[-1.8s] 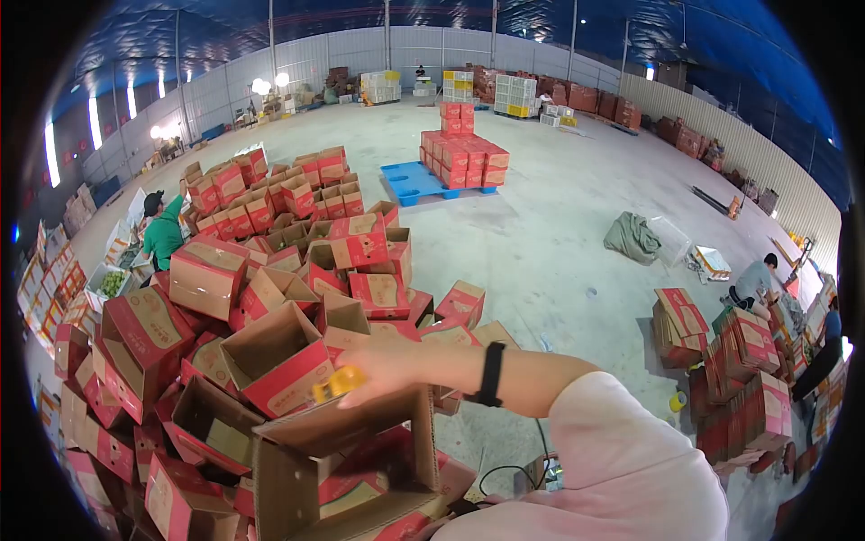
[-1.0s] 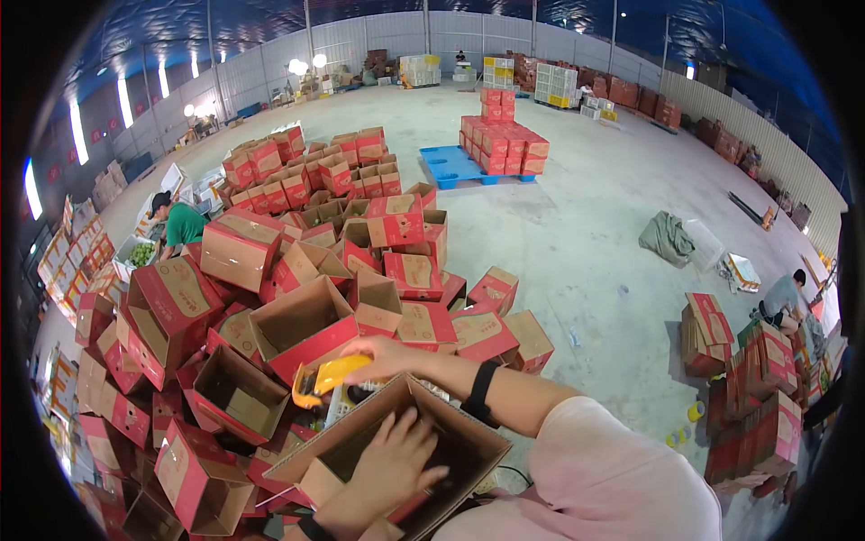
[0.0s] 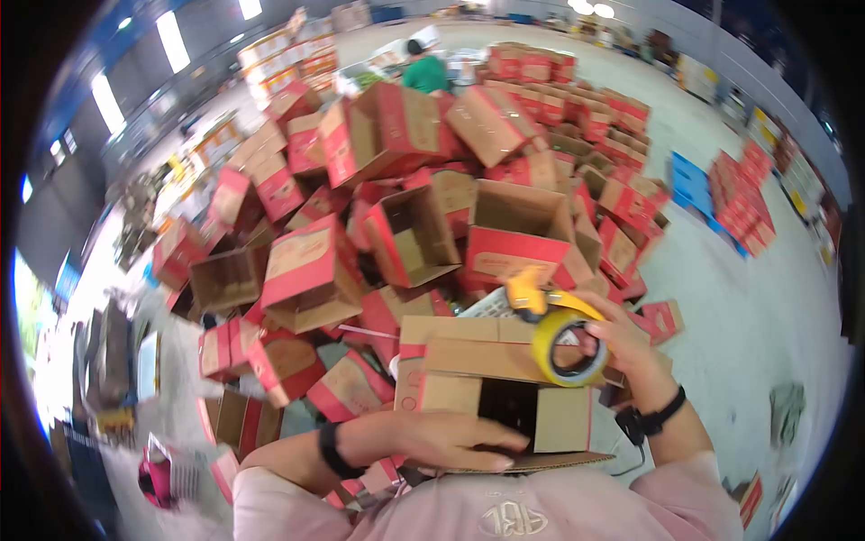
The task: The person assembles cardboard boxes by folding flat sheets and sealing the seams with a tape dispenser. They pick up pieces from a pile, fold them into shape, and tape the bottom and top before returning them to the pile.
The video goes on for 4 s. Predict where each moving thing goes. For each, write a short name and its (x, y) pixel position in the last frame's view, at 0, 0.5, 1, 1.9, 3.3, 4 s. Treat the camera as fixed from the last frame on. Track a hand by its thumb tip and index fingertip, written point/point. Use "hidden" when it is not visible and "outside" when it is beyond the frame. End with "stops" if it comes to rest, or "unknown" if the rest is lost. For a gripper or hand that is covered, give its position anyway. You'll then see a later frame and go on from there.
yellow tape dispenser: (557, 329) (563, 304) (549, 367) (437, 358) (414, 334) (591, 408)
red and brown cardboard box: (507, 403) (503, 375) (507, 396) (527, 390) (514, 400) (533, 372)
left hand: (501, 464)/(521, 440) (464, 345)/(441, 324) (491, 421)/(477, 372) (499, 437)/(491, 396) (504, 459)/(507, 428) (527, 459)/(526, 415)
right hand: (590, 328)/(568, 300) (595, 295)/(583, 285) (580, 394)/(582, 345) (425, 354)/(434, 328) (385, 330)/(396, 314) (589, 421)/(587, 396)

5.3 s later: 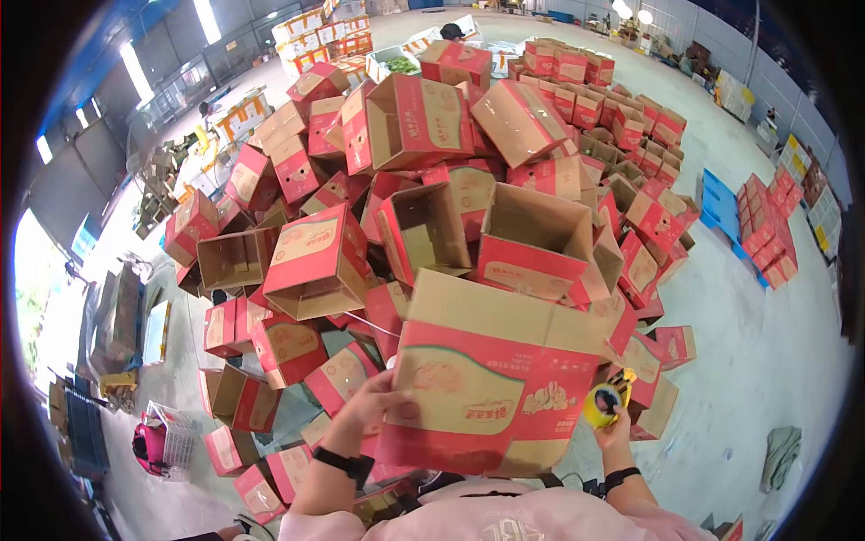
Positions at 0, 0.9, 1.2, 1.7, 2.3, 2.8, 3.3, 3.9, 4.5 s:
yellow tape dispenser: (608, 399) (564, 373) (575, 305) (539, 298) (518, 370) (556, 330) (541, 376) (407, 371) (643, 468)
red and brown cardboard box: (493, 376) (492, 401) (506, 380) (498, 412) (448, 439) (497, 399) (480, 415) (474, 415) (510, 401)
left hand: (411, 393)/(419, 373) (381, 370)/(365, 330) (405, 416)/(392, 369) (503, 458)/(524, 430) (456, 491)/(484, 493) (444, 370)/(431, 342) (500, 468)/(497, 412) (501, 469)/(500, 416) (501, 464)/(499, 428)
right hand: (615, 406)/(611, 394) (590, 406)/(586, 360) (569, 338)/(585, 299) (566, 301)/(554, 274) (545, 370)/(526, 341) (603, 323)/(581, 292) (569, 392)/(579, 346) (374, 367)/(387, 345) (661, 479)/(655, 447)

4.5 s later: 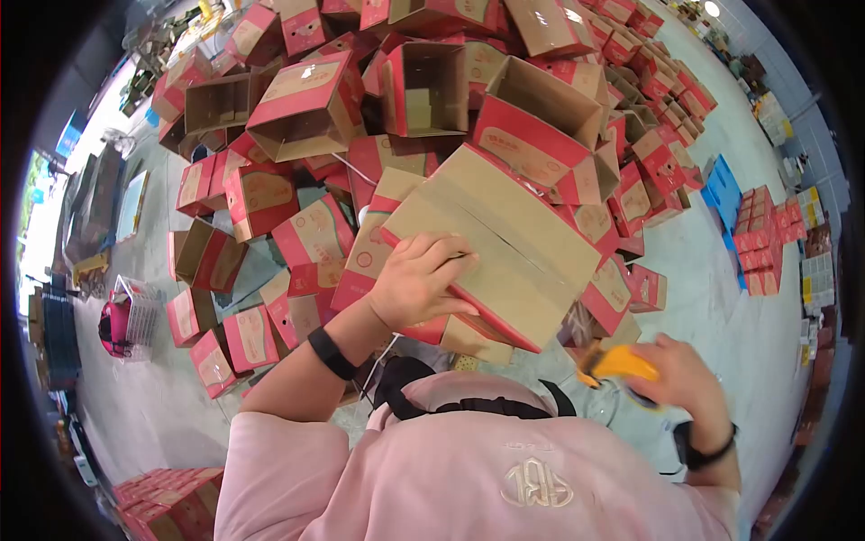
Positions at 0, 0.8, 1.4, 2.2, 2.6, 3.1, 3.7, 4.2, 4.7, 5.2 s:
yellow tape dispenser: (619, 368) (442, 125) (618, 358) (592, 107) (551, 280) (581, 268) (551, 202) (429, 147) (536, 126) (513, 178)
red and brown cardboard box: (489, 248) (495, 248) (521, 245) outside hidden hidden hidden hidden hidden hidden
red and brown cardboard box: (378, 250) (378, 250) (378, 250) (378, 250) (425, 262) (460, 269) (454, 212) (429, 229) (430, 236) (433, 238)
left hand: (470, 311)/(477, 260) (478, 334)/(494, 288) (494, 335)/(511, 282) (385, 178)/(358, 149) (375, 277)/(351, 257) (330, 257)/(333, 234) (354, 181)/(326, 144) (409, 227)/(414, 194) (539, 282)/(568, 235) (349, 282)/(366, 248)
right hand: (636, 387)/(634, 348) (408, 109)/(431, 101) (616, 351)/(618, 334) (602, 137)/(601, 120) (554, 292)/(548, 286) (584, 294)/(583, 273) (569, 237)/(577, 184) (440, 169)/(435, 129) (557, 126)/(557, 105) (543, 171)/(527, 154)

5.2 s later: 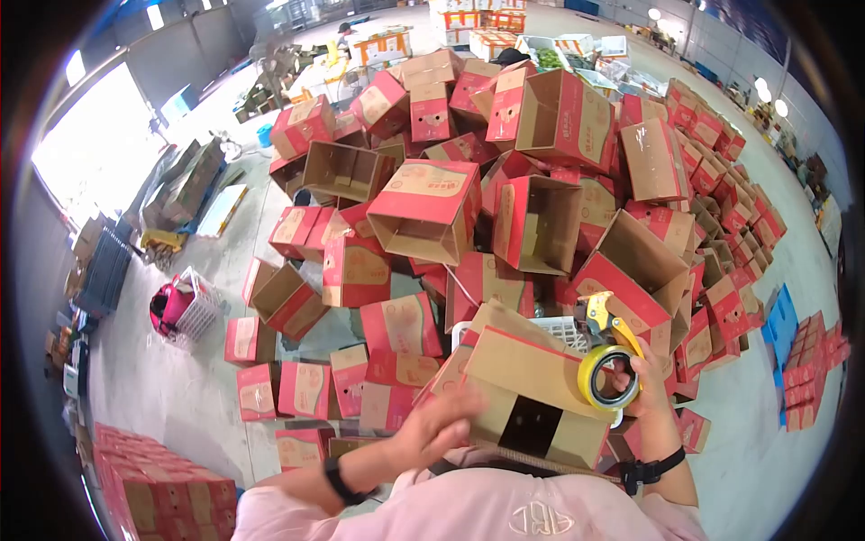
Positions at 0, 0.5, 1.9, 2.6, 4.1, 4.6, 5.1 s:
yellow tape dispenser: (610, 357) (681, 373) (654, 468) (644, 291) (671, 264) (606, 439) (620, 440)
red and brown cardboard box: (538, 403) (550, 383) (570, 384) (576, 379) (444, 155) stops
red and brown cardboard box: (453, 362) (453, 362) (453, 362) (453, 362) (453, 362) (523, 391) (557, 423)
left hand: (467, 428)/(485, 400) (533, 343)/(523, 318) (547, 448)/(561, 413) (521, 468)/(552, 434) (516, 239)/(504, 204) (466, 381)/(449, 352) (479, 353)/(476, 329)
right hand: (635, 359)/(624, 336) (684, 418)/(719, 362) (670, 492)/(681, 455) (636, 271)/(651, 264) (673, 295)/(680, 268) (601, 447)/(601, 436) (627, 470)/(640, 435)

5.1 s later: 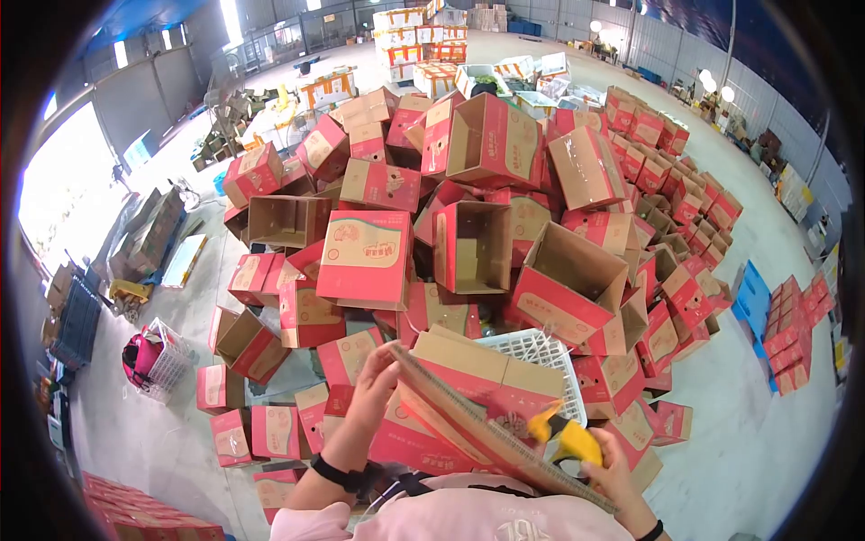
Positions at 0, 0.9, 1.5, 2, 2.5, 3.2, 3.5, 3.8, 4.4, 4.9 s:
yellow tape dispenser: (568, 441) (488, 341) (607, 300) (554, 373) (552, 413) (411, 343) (461, 364) (597, 468) (592, 364) (482, 357)
red and brown cardboard box: (493, 430) (496, 417) (496, 413) (485, 416) (493, 423) (414, 411) (437, 422) (501, 424) (477, 410) (427, 420)
left hand: (403, 370)/(400, 349) (498, 465)/(509, 447) (515, 456)/(538, 425) (442, 390)/(427, 356) (480, 391)/(463, 348) (488, 475)/(501, 415) (487, 471)/(500, 420) (487, 464)/(496, 427) (434, 461)/(436, 425) (489, 492)/(499, 453)
right hand: (580, 469)/(590, 433) (501, 360)/(505, 323) (631, 300)/(628, 277) (576, 376)/(569, 355) (566, 450)/(585, 406) (381, 333)/(400, 319) (450, 356)/(468, 335) (618, 494)/(623, 457) (588, 372)/(596, 350) (453, 343)/(473, 329)

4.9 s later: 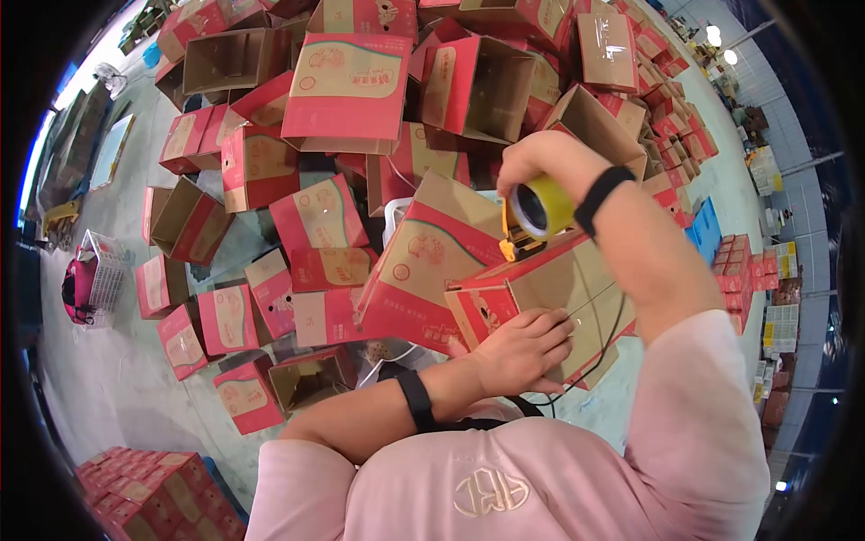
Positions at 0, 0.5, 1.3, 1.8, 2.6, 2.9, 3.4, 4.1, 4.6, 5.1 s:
yellow tape dispenser: (534, 216) (600, 361) (593, 245) (568, 324) (640, 277) (608, 199) (632, 208) (615, 247) (610, 297) (568, 148)
red and brown cardboard box: (547, 308) (582, 286) (360, 121) stops
red and brown cardboard box: (422, 264) (422, 264) (487, 276) (482, 264) (575, 291) (603, 279) (571, 306) (565, 286) (543, 295) (541, 289)
left hand: (559, 387)/(572, 339) (573, 362)/(590, 324) (432, 260)/(407, 226) (423, 254)/(420, 238) (496, 248)/(469, 186) (549, 295)/(559, 264) (648, 349)/(679, 318) (504, 265)/(491, 217) (526, 242)/(509, 194) (551, 355)/(573, 297)
right hand: (503, 194)/(518, 181) (596, 361)/(606, 337) (600, 271)/(599, 250) (574, 334)/(568, 320) (641, 308)/(654, 266) (614, 230)/(619, 188) (654, 215)/(652, 190) (644, 250)/(628, 230) (624, 330)/(650, 290) (582, 125)/(581, 117)

